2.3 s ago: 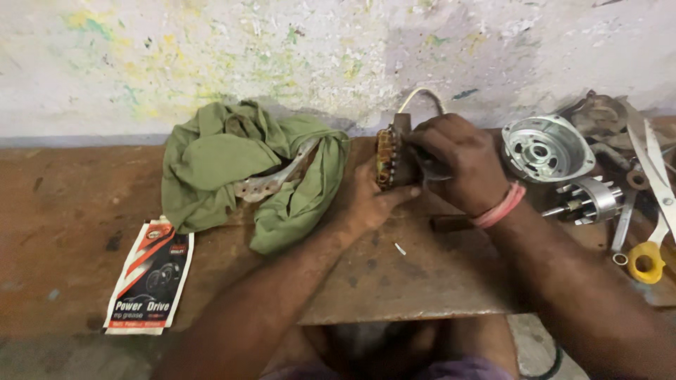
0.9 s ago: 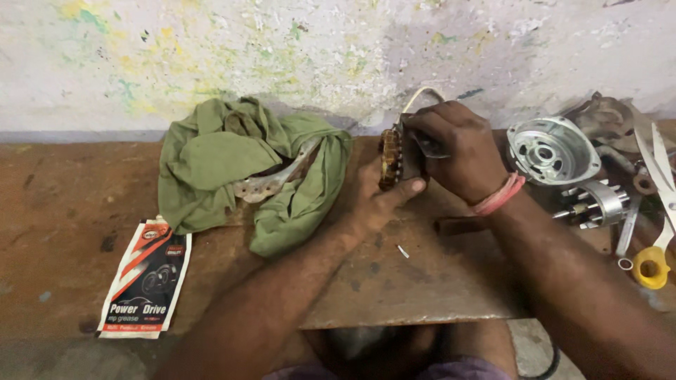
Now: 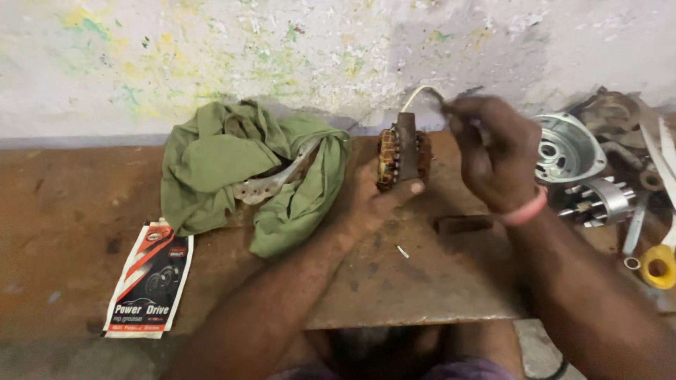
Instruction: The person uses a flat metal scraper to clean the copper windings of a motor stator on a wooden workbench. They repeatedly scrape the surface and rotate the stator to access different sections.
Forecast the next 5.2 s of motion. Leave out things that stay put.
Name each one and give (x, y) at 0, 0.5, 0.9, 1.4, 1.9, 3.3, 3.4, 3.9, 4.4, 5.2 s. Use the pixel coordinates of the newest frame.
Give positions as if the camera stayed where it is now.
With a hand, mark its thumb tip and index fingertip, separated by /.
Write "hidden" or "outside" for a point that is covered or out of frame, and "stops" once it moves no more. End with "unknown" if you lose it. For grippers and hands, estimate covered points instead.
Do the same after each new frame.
flat black metal scraper blade: (448, 110) (425, 163) (427, 159) (472, 67) (434, 83) (447, 88) (441, 98) (451, 88) (446, 88) (449, 96)
right hand: (445, 128)/(438, 114) (418, 178)/(410, 138) (422, 156)/(412, 137) (444, 89)/(443, 90) (419, 106)/(421, 110) (431, 107)/(435, 116) (426, 111)/(432, 121) (433, 106)/(431, 108) (431, 111)/(431, 117) (432, 113)/(432, 121)

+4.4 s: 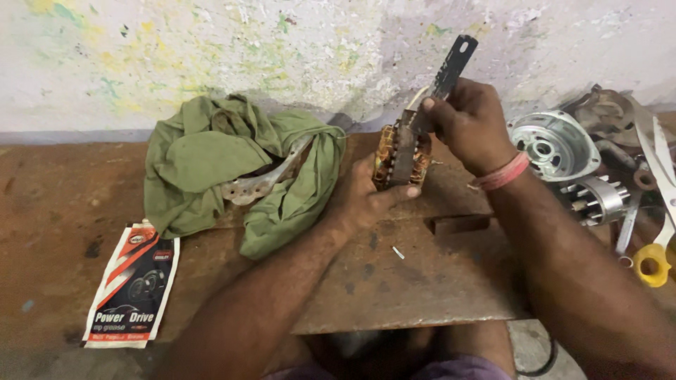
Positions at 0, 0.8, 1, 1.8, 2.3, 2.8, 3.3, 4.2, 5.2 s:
copper-wound motor stator: (402, 155) (405, 155) (405, 155) (404, 155) (408, 157) (408, 157) (417, 156) (411, 160) (410, 156)
flat black metal scraper blade: (444, 83) (447, 91) (444, 95) (437, 99) (468, 92) (358, 75) (422, 75) (426, 76) (416, 60)
left hand: (418, 191)/(409, 164) (419, 192)/(411, 166) (419, 190)/(411, 162) (419, 189)/(410, 163) (380, 137)/(376, 124) (384, 104)/(384, 109) (421, 101)/(411, 95) (422, 102)/(415, 99) (418, 93)/(408, 96)
right hand: (429, 107)/(427, 113) (429, 109)/(429, 118) (425, 112)/(426, 117) (424, 117)/(421, 120) (448, 125)/(443, 125) (425, 167)/(434, 84) (415, 195)/(435, 93) (407, 202)/(423, 102) (408, 201)/(426, 102)

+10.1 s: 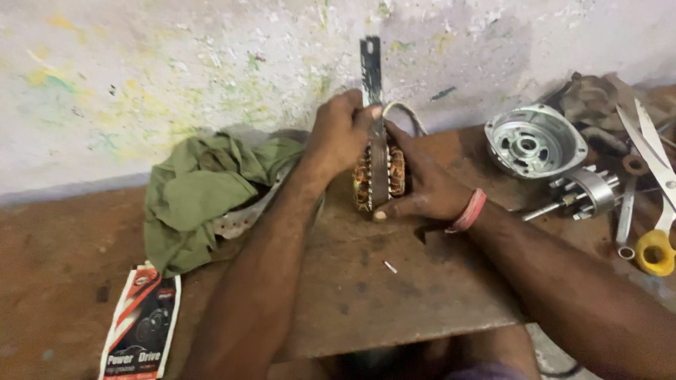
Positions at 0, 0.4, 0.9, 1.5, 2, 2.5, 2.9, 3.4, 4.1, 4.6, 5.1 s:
left hand: (374, 113)/(371, 120) (377, 107)/(367, 112) (371, 108)/(356, 118) (367, 107)/(357, 116) (375, 114)/(368, 124) (367, 106)/(350, 117) (371, 111)/(361, 123) (371, 108)/(358, 120) (376, 106)/(364, 116) (378, 116)/(363, 125) (367, 106)/(357, 117)

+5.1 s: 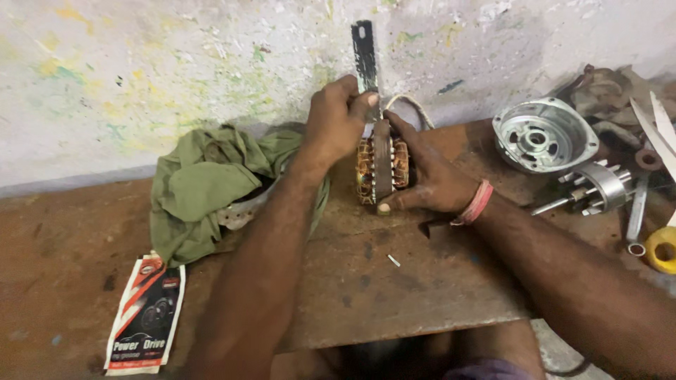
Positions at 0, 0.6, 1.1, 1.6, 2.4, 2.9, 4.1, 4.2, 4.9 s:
flat black metal scraper blade: (367, 70) (367, 77) (375, 76) (371, 74) (374, 69) (375, 82) (327, 62) (355, 76) (377, 90)
left hand: (374, 95)/(363, 106) (372, 98)/(358, 110) (377, 107)/(373, 114) (380, 94)/(367, 105) (379, 99)/(372, 110) (384, 101)/(369, 112) (349, 92)/(349, 97) (371, 107)/(366, 107) (377, 118)/(371, 128)

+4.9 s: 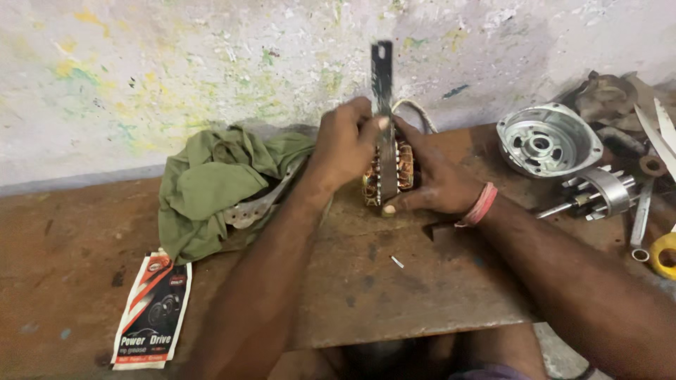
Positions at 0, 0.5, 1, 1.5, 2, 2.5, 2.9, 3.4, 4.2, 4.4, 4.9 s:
flat black metal scraper blade: (383, 92) (384, 95) (381, 94) (388, 104) (385, 114) (392, 127) (385, 125) (385, 125) (384, 117) (386, 119) (381, 111)
left hand: (383, 120)/(377, 129) (384, 124)/(374, 131) (384, 120)/(374, 129) (388, 135)/(381, 134) (387, 143)/(386, 137) (387, 160)/(381, 159) (387, 153)/(371, 155) (384, 154)/(375, 154) (387, 142)/(376, 144) (384, 152)/(376, 158) (378, 144)/(375, 149)

